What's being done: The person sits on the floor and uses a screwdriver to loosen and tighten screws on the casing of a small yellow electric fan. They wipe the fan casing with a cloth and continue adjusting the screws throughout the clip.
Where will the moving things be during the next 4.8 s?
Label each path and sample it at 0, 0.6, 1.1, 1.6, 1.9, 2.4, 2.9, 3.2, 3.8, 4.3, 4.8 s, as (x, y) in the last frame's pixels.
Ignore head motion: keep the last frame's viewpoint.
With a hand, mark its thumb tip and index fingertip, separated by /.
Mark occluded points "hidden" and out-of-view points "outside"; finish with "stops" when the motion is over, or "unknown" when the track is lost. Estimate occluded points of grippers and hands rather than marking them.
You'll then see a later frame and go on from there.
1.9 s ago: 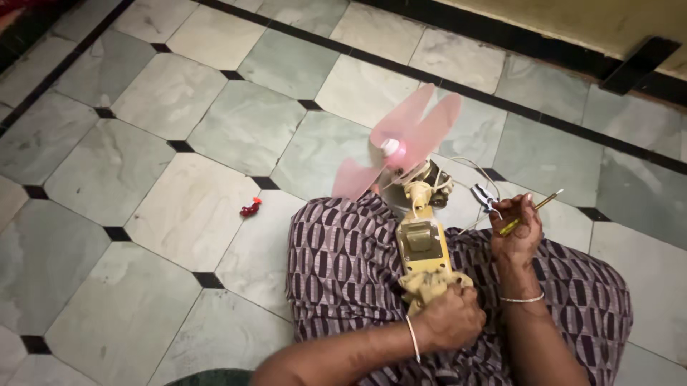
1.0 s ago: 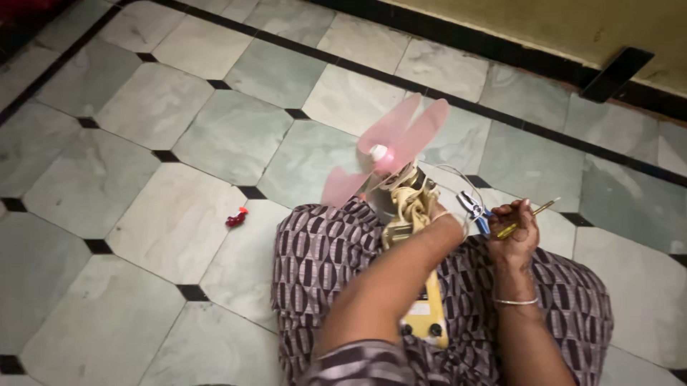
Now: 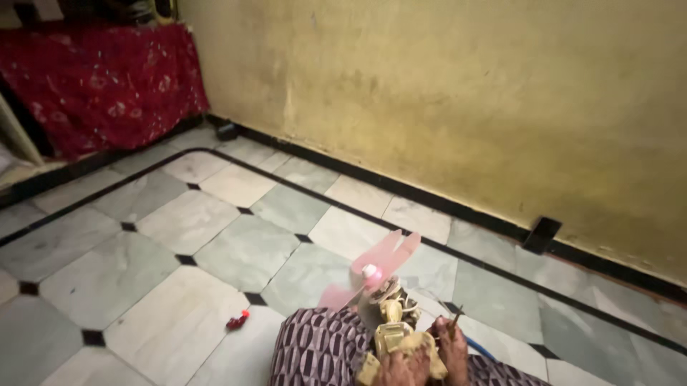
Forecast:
yellow electric fan with pink blades: (393, 324) (392, 319) (398, 315) (408, 293) (417, 298) (420, 296) (420, 297) (421, 297) (415, 302) (407, 306) (404, 306)
yellow leaf-print cloth: (408, 352) (394, 320) (397, 361) (394, 293) (400, 344) (403, 288) (418, 382) (412, 289) (431, 323) (413, 385) outside
yellow-handled screwdriver: (452, 325) (455, 325) (456, 319) (460, 332) (467, 337) (466, 333) (472, 334) (471, 339) (490, 348) (480, 322) hidden
left hand: (418, 347)/(418, 340) (409, 341)/(401, 319) outside/(403, 353) (398, 313)/(388, 304) (416, 358)/(399, 335) (410, 297)/(406, 288) (422, 381)/(406, 355) (421, 308)/(419, 284) (469, 349)/(461, 333) outside outside
right hand: (441, 316)/(434, 320) (445, 320)/(437, 320) (447, 315)/(437, 317) (450, 327)/(440, 321) (459, 325)/(449, 321) (456, 324)/(447, 320) (463, 324)/(456, 323) (461, 330)/(455, 328) (474, 349)/(468, 339) (463, 316)/(453, 319) (416, 318)/(415, 316)

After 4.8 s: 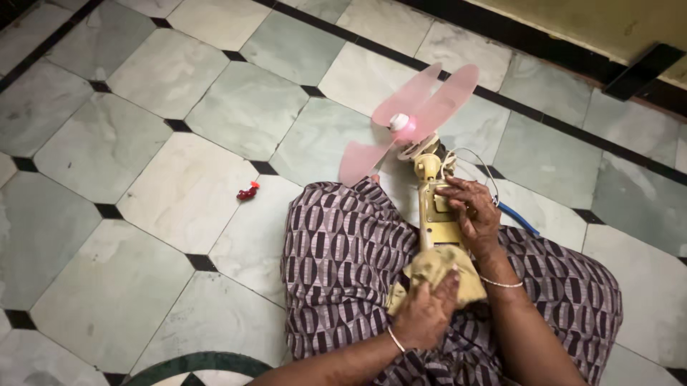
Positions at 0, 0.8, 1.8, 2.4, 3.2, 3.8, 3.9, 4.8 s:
yellow electric fan with pink blades: (435, 184) (441, 167) (449, 165) (455, 169) (447, 165) stops
yellow leaf-print cloth: (438, 276) (437, 256) (433, 274) (426, 154) (459, 165) (456, 234) (460, 208) (463, 258)
yellow-handled screwdriver: hidden hidden hidden hidden (500, 190) (535, 195) (530, 195) hidden
left hand: (444, 304)/(451, 272) (455, 282)/(458, 256) (428, 295)/(438, 292) (452, 182)/(431, 160) (461, 176)/(463, 155) (469, 261)/(470, 234) (466, 243)/(476, 211) (460, 228)/(473, 220)
right hand: (449, 199)/(448, 196) (459, 172)/(459, 171) (470, 176)/(468, 174) (481, 178)/(477, 177) (483, 184)/(480, 183) (523, 183)/(512, 183) (518, 184)/(511, 181) (496, 237)/(500, 227)

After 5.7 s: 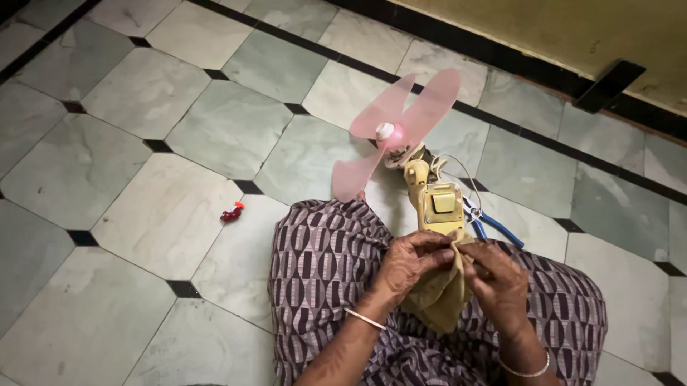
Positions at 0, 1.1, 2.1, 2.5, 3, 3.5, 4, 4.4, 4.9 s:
yellow leaf-print cloth: (442, 287) (440, 288) (422, 227) (269, 163) stops
yellow-handled screwdriver: hidden (492, 252) (544, 253) (538, 245) (522, 243) (522, 238) (512, 235) (512, 238) (509, 241)
left hand: (446, 256)/(448, 244) (449, 248)/(448, 242) (387, 209)/(382, 201) (419, 212)/(426, 185) (493, 318)/(526, 287) (429, 203)/(415, 181) (440, 220)/(412, 207) (449, 227)/(423, 226) (451, 231)/(412, 225)
right hand: (462, 258)/(457, 247) (474, 258)/(461, 255) (507, 244)/(505, 241) (504, 239)/(503, 230) (490, 242)/(489, 236) (495, 241)/(492, 232) (484, 241)/(481, 231) (483, 241)/(480, 233) (476, 242)/(476, 236)

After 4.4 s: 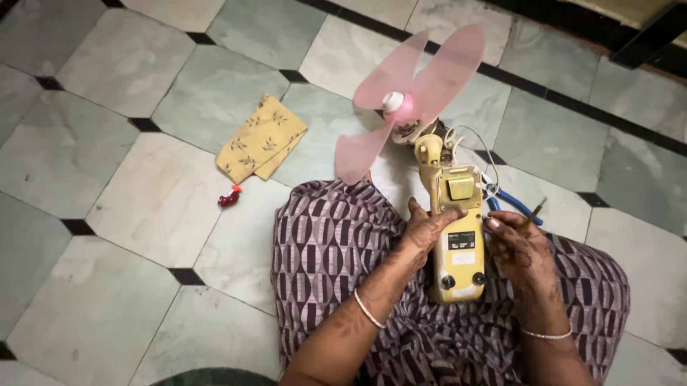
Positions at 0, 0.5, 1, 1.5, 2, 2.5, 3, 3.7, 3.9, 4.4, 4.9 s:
yellow-handled screwdriver: (529, 220) (525, 223) (550, 247) (518, 291) (509, 284) (511, 278) (513, 302) (511, 321) stops
left hand: (460, 209)/(430, 204) (461, 213)/(418, 204) (465, 232)/(409, 219) (461, 249)/(424, 235) (460, 250)/(439, 241) (460, 248)/(427, 241) (451, 247)/(431, 241) (439, 239)/(429, 234) stops
right hand: (496, 223)/(493, 215) (489, 225)/(488, 217) (511, 251)/(511, 252) (496, 305)/(479, 288) (482, 289)/(485, 281) (491, 289)/(488, 276) (530, 323)/(531, 301) (526, 345)/(535, 329) (530, 349)/(532, 330) (534, 346)/(535, 328) (527, 341)/(531, 327)

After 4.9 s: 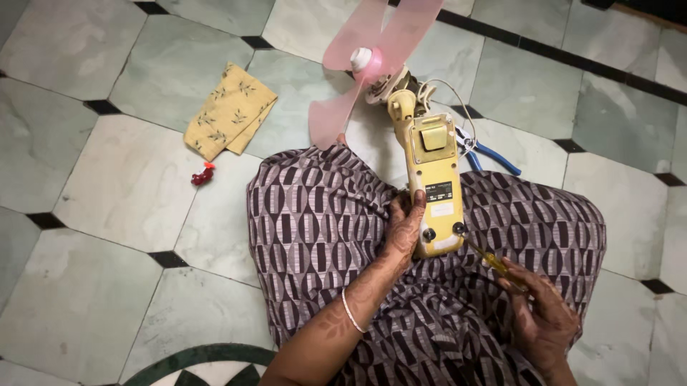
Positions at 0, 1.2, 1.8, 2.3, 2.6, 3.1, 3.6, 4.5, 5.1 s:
right hand: (509, 281)/(512, 268) (498, 275)/(506, 257) (498, 280)/(506, 248) (510, 272)/(505, 263) (507, 278)/(514, 267) (523, 275)/(522, 264) (516, 277)/(520, 258) (511, 277)/(512, 263) (517, 274)/(505, 260)

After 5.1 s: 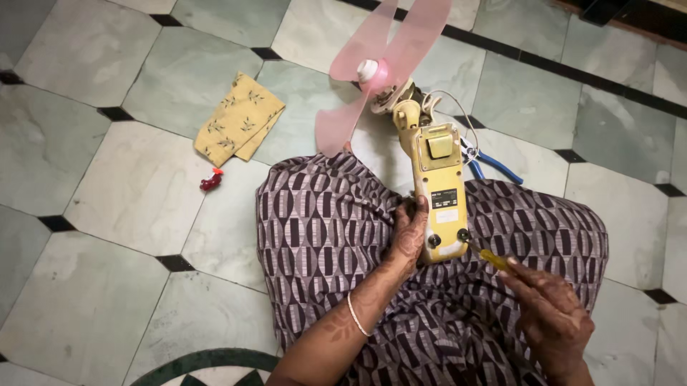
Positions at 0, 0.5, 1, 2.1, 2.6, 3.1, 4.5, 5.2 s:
left hand: (424, 200)/(420, 200) (423, 199)/(423, 197) (498, 277)/(509, 245) (498, 261)/(491, 247) (505, 256)/(499, 241) (479, 255)/(496, 234) (460, 241)/(497, 231) (464, 237)/(485, 218)
right hand: (518, 282)/(505, 268) (518, 281)/(528, 269) (507, 278)/(511, 260) (512, 273)/(517, 254) (508, 274)/(524, 248) (515, 268)/(513, 248) (510, 271)/(509, 248) (515, 276)/(511, 253)

